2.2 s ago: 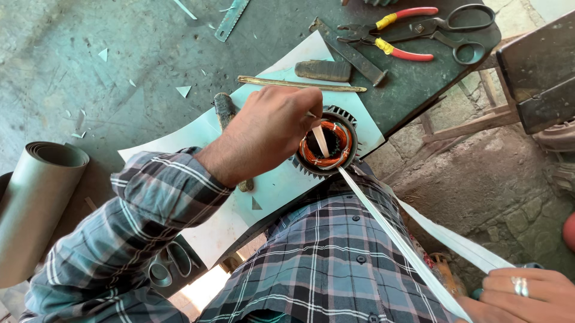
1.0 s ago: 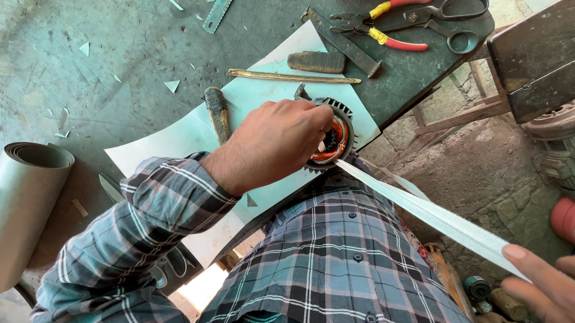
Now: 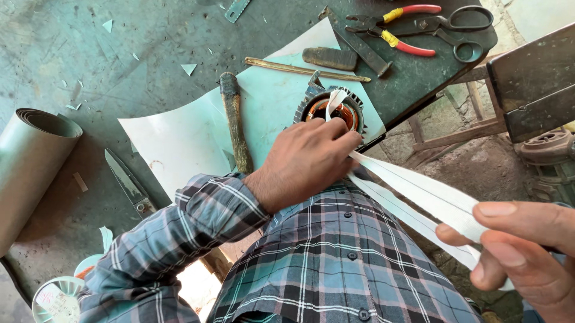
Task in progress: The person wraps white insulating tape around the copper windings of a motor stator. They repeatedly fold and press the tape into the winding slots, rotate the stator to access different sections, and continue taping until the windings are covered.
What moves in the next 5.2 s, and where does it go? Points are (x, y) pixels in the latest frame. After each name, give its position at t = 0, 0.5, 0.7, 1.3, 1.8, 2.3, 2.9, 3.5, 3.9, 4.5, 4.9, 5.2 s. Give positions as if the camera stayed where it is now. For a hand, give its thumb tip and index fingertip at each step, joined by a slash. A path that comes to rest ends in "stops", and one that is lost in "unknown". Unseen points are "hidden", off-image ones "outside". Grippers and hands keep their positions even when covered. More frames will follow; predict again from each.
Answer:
long strip of white insulating tape: (422, 192) (402, 203) (383, 226) (359, 173) (363, 181) (371, 183) (374, 203) (387, 212) (408, 209) (359, 155) (363, 153) (365, 150)
left hand: (354, 167)/(349, 144) (330, 151)/(342, 141) (336, 173)/(346, 163) (360, 195)/(365, 190) (373, 209)/(358, 200) (402, 218)/(374, 202) (396, 246)/(398, 240) (413, 253)/(413, 250) (447, 257)/(444, 257) (355, 92)/(336, 70) (339, 94)/(326, 84) (345, 100)/(345, 97)
right hand: (507, 246)/(492, 206) (470, 281)/(446, 238) outside/(415, 297) (386, 181)/(379, 166) (379, 189)/(370, 191) (389, 204)/(384, 204) (388, 208)/(384, 214) (381, 216)/(380, 210) (368, 179)/(364, 167) (380, 178)/(364, 168) (367, 189)/(366, 176) (372, 187)/(369, 172)

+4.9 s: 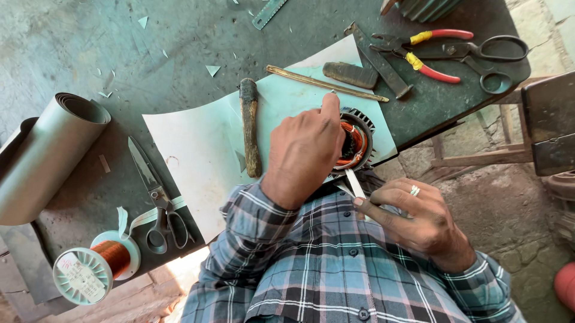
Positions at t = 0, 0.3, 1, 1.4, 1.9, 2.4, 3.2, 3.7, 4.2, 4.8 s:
long strip of white insulating tape: (355, 184) (356, 183) (359, 180) (357, 178) (362, 164) (358, 182) (341, 174) (336, 182) (316, 175) (322, 166)
left hand: (336, 129)/(325, 119) (340, 138)/(340, 134) (330, 140)/(332, 136) (339, 146)/(345, 139) (358, 166)/(355, 142) (358, 180)/(356, 164) (342, 169)/(347, 157) (343, 173)/(344, 163) (307, 162)/(324, 155) (309, 194)/(296, 148)
right hand: (357, 217)/(356, 205) (360, 216)/(358, 202) (367, 212)/(362, 198) (366, 206)/(360, 193) (360, 155)/(349, 147) (358, 167)/(349, 158) (339, 180)/(345, 172) (333, 173)/(340, 169) (343, 189)/(347, 179) (349, 192)/(347, 176)

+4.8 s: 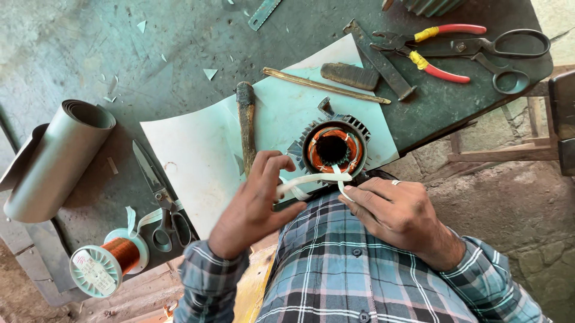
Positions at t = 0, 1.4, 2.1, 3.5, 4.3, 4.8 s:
long strip of white insulating tape: (319, 179) (345, 183) (344, 184) (344, 182) (333, 187) (326, 190)
left hand: (305, 207)/(292, 160) (336, 171)/(321, 169) (352, 172)/(336, 176) (337, 185)/(334, 174) (326, 189)/(316, 185) (337, 178)/(329, 169)
right hand: (346, 205)/(345, 190) (352, 188)/(355, 185) (347, 191)/(354, 190) (349, 181)/(354, 183) (349, 199)/(350, 200) (330, 197)/(341, 209)

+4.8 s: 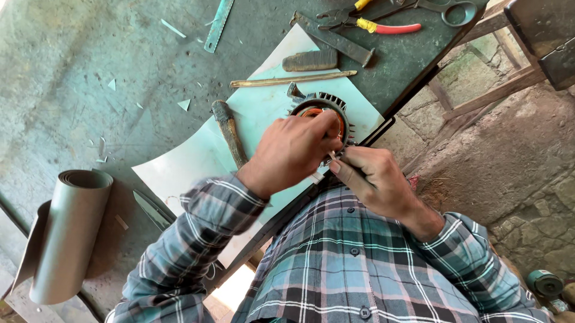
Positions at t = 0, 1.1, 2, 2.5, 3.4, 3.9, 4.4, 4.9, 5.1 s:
finned motor stator with copper windings: (322, 121) (329, 108) (333, 109) (337, 106) (337, 100) stops
long strip of white insulating tape: (329, 160) (332, 125) (329, 129) (336, 142) (349, 133) (353, 149) (358, 170) (363, 172) (362, 163)
left hand: (335, 143)/(325, 136) (336, 134)/(287, 100) (344, 140)/(286, 89) (334, 126)/(323, 103) (352, 111)/(325, 120) (360, 134)/(344, 130) (316, 102)/(303, 97) (316, 94)/(311, 89) (315, 88)/(308, 90)
right hand: (336, 167)/(350, 178) (342, 131)/(324, 62) (347, 121)/(323, 73) (361, 155)/(349, 135) (363, 146)/(363, 144) (369, 145)/(370, 145) (371, 141)/(370, 145) (365, 135)/(372, 145) (373, 138)/(381, 147)

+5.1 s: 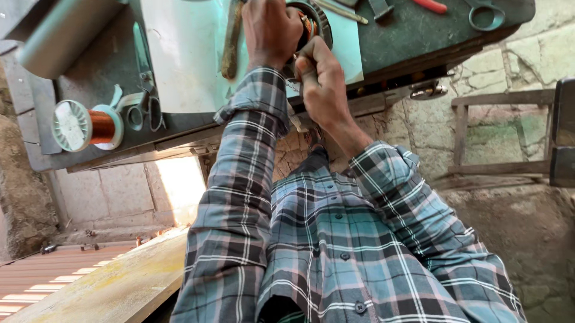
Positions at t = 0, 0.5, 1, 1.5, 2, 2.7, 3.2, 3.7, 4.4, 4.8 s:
finned motor stator with copper windings: (308, 28) (308, 28) (297, 39) (296, 34) (296, 41) (297, 37) (296, 37) (293, 18) (309, 14) (309, 14)
long strip of white insulating tape: (293, 92) (286, 51) (280, 42) (269, 23) (267, 19) (268, 16) (266, 13) (262, 6) (286, 23) (287, 25)
left hand: (286, 7)/(279, 5) (260, 26)/(247, 21) (284, 55)/(248, 18) (270, 34)/outside (275, 33)/outside (282, 21)/(268, 2) (280, 24)/outside (274, 7)/outside (275, 24)/(274, 22) (270, 41)/(280, 37)
right hand: (300, 56)/(303, 68) (341, 27)/(346, 18) (284, 47)/outside (283, 35)/outside (304, 35)/outside (305, 32)/outside (301, 28)/outside (304, 54)/(289, 31) (292, 45)/(289, 34) (293, 41)/(287, 33)

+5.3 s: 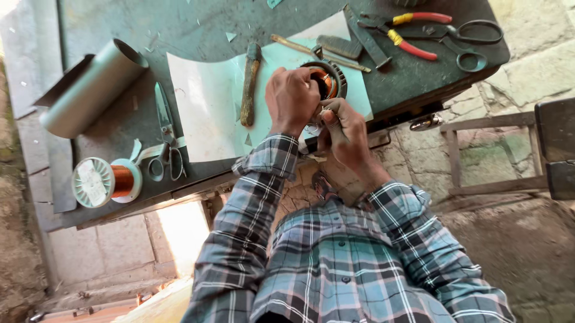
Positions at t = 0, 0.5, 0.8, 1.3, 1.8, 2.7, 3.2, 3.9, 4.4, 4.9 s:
finned motor stator with copper windings: (325, 85) (325, 85) (325, 85) (325, 85) (325, 85) (325, 85) (325, 85) (325, 85) (325, 85) (306, 108)
long strip of white insulating tape: (315, 123) (317, 128) (320, 134) (318, 125) (321, 149) (308, 115) (322, 123) (294, 109) (288, 103) (288, 88)
left hand: (311, 79)/(309, 85) (305, 71)/(303, 75) (303, 71)/(301, 79) (307, 67)/(298, 72) (324, 147)/(333, 142) (306, 131)/(294, 109) (291, 134)/(290, 125) (297, 145)/(293, 132) (287, 130)/(285, 126) (282, 111)/(250, 94)
right hand: (322, 112)/(317, 114) (326, 105)/(322, 115) (327, 105)/(327, 118) (336, 127)/(332, 124) (313, 196)/(311, 189) (322, 126)/(332, 103) (346, 146)/(366, 154) (302, 104)/(315, 86) (301, 87)/(317, 87) (307, 99)/(285, 48)

